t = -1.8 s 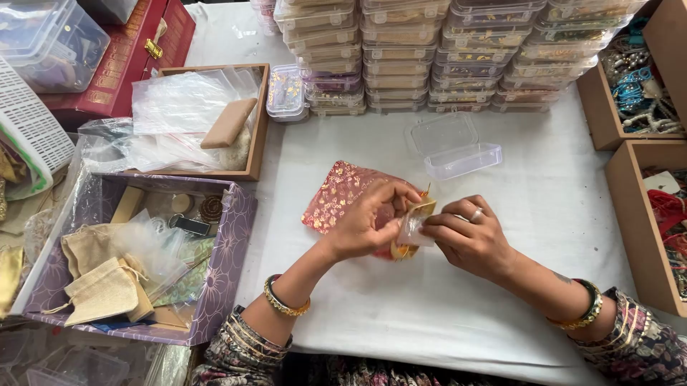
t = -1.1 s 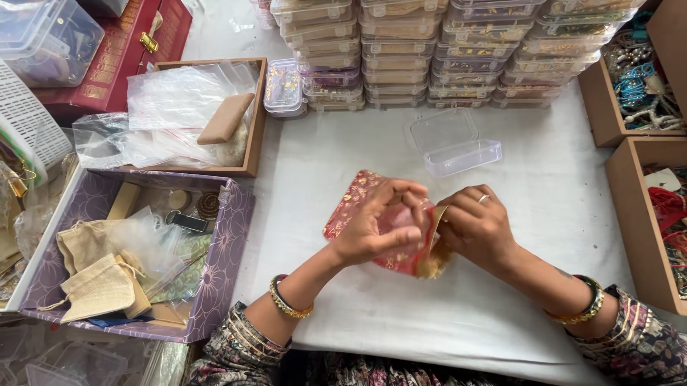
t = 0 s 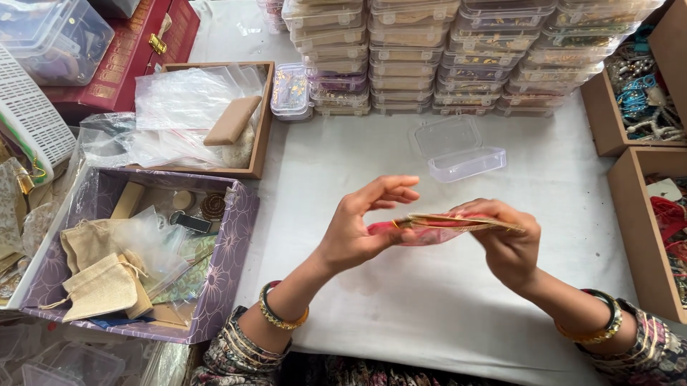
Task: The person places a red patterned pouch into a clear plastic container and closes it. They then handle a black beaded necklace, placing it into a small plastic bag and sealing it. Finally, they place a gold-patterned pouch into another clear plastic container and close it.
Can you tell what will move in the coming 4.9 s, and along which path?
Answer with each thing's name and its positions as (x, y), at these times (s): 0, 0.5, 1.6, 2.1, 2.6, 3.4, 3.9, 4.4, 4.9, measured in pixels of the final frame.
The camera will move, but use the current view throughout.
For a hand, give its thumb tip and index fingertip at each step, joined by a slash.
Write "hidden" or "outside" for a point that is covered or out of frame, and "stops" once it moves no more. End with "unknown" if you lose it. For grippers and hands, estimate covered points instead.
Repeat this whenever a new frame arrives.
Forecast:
red pouch with gold pattern: (435, 228) (445, 223) (425, 219) (425, 217) (432, 227) (438, 240) (440, 241) (436, 249) (434, 250)
left hand: (422, 228)/(415, 182) (409, 241)/(415, 231) (381, 222)/(376, 219) (374, 217)/(399, 197) (379, 249)/(430, 229) (387, 275)/(455, 229) (387, 275)/(453, 239) (405, 273)/(434, 198) (402, 268)/(438, 200)
right hand: (462, 228)/(460, 222) (449, 241)/(495, 163) (478, 227)/(474, 215) (471, 215)/(474, 197) (482, 193)/(485, 178) (470, 201)/(461, 169) (467, 207)/(464, 185) (458, 216)/(457, 209) (450, 217)/(453, 180)

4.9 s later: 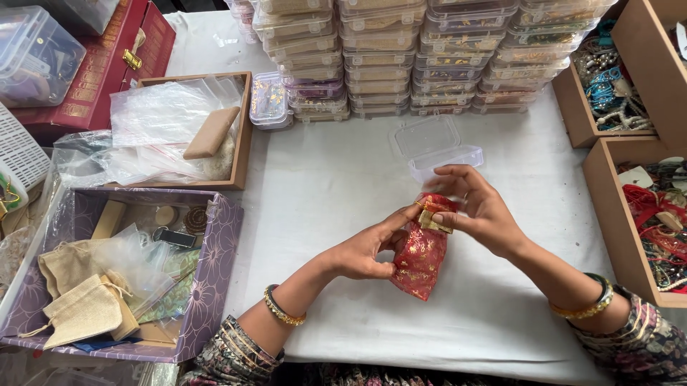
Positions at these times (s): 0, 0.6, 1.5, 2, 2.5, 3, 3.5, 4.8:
red pouch with gold pattern: (422, 250) (420, 233) (447, 172) (464, 155) (426, 202) (425, 205) (425, 216) (430, 224)
clear plastic container with hinged lid: (442, 157) (442, 157) (442, 157) (406, 168) (421, 197) (417, 195) (423, 204) (428, 210)
left hand: (391, 270)/(422, 200) (395, 243)/(416, 212) (384, 212)/(395, 191) (403, 199)/(413, 198) (402, 211)/(409, 192) (414, 223)/(420, 195) (409, 223)/(425, 195) (411, 224)/(422, 213)
right hand: (436, 217)/(436, 180) (434, 215)/(440, 214) (459, 185)/(465, 169) (475, 165)/(484, 155) (436, 206)/(441, 180) (434, 213)/(436, 176) (437, 212)/(425, 187) (452, 224)/(443, 215)

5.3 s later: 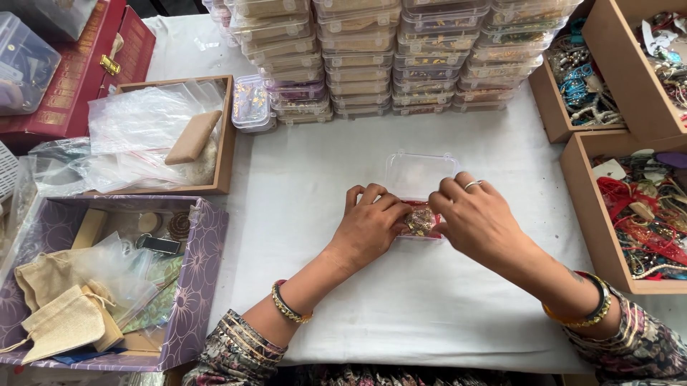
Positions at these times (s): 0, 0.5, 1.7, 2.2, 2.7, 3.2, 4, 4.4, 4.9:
left hand: (405, 227)/(408, 210) (407, 233)/(404, 213) (414, 236)/(421, 207) (419, 238)/(421, 205) (418, 240)/(430, 221) (419, 230)/(412, 226) (406, 215)/(406, 195) (408, 221)/(408, 201) (397, 233)/(408, 206)
right hand: (440, 227)/(441, 206) (429, 231)/(427, 223) (438, 227)/(433, 207) (446, 223)/(435, 210) (436, 200)/(438, 190) (440, 184)/(442, 161) (433, 254)/(408, 203) (433, 243)/(413, 200) (447, 247)/(412, 207)

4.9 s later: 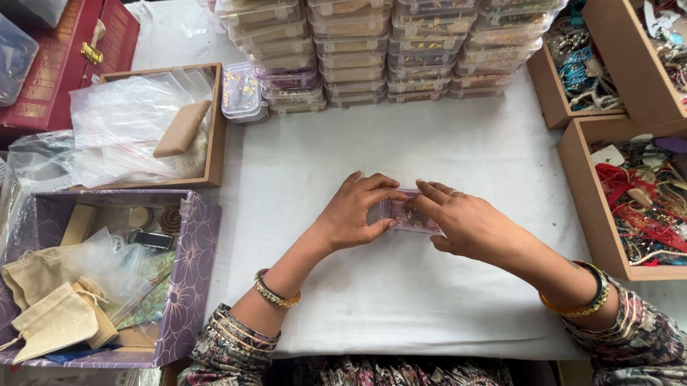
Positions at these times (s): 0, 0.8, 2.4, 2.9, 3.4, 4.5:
red pouch with gold pattern: (411, 213) (404, 212) (528, 7) hidden hidden hidden
clear plastic container with hinged lid: (411, 211) (404, 210) (517, 4) hidden hidden hidden
left hand: (392, 226)/(403, 199) (392, 233)/(409, 192) (379, 197)/(396, 177) (383, 208)/(397, 186) (382, 213)/(395, 189) (381, 212)/(389, 192)
right hand: (442, 240)/(407, 200) (434, 237)/(411, 194) (516, 55)/outside unknown

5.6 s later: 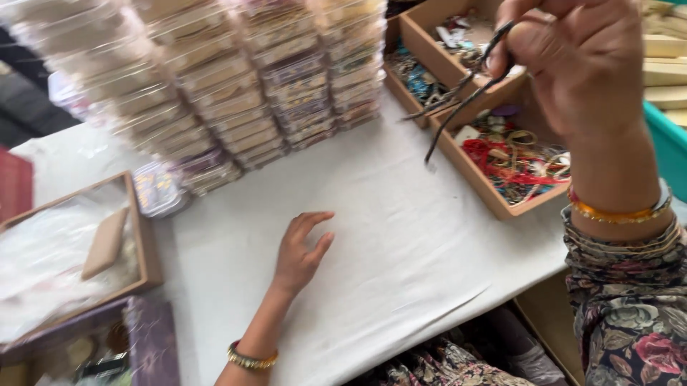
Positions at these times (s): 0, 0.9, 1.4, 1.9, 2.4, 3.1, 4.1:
black beaded necklace: (472, 91) (334, 198) (295, 217) (322, 226) (316, 225) (318, 230) (311, 220)
left hand: (332, 234)/(331, 215) (308, 225)/(309, 208) (263, 213)/(275, 207) (310, 222)/(326, 237) (319, 231)/(320, 224) (328, 234)/(322, 243) (301, 221)/(318, 226)
right hand: (519, 30)/(514, 23) (353, 164)/(344, 158) (327, 243)/(319, 236) (326, 219)/(321, 215) (325, 240)/(335, 235) (322, 218)/(322, 212) (325, 210)/(322, 199)

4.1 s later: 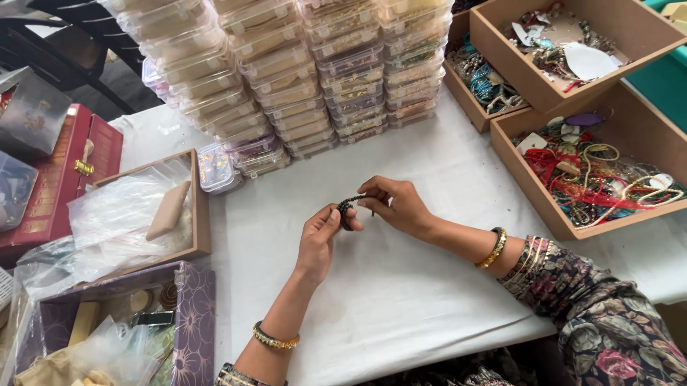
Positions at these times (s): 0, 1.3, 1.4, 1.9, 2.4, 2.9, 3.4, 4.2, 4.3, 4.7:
black beaded necklace: (348, 210) (350, 218) (350, 221) (353, 217) (354, 221) (358, 219) (358, 221) (356, 214) stops
left hand: (338, 211)/(354, 218) (348, 210)/(355, 218) (347, 210)/(350, 209) (350, 223)/(348, 202) (351, 224)/(350, 206) (353, 224)/(353, 208) (353, 224)/(353, 210) (352, 222)/(350, 200) stops
right hand: (363, 202)/(361, 192) (357, 217)/(354, 215) (359, 217)/(356, 212) (361, 217)/(355, 202) (359, 222)/(349, 205) (359, 219)/(349, 208) (358, 220)/(349, 209) (362, 211)/(357, 203) (362, 214)/(357, 206) (359, 218)/(354, 209)

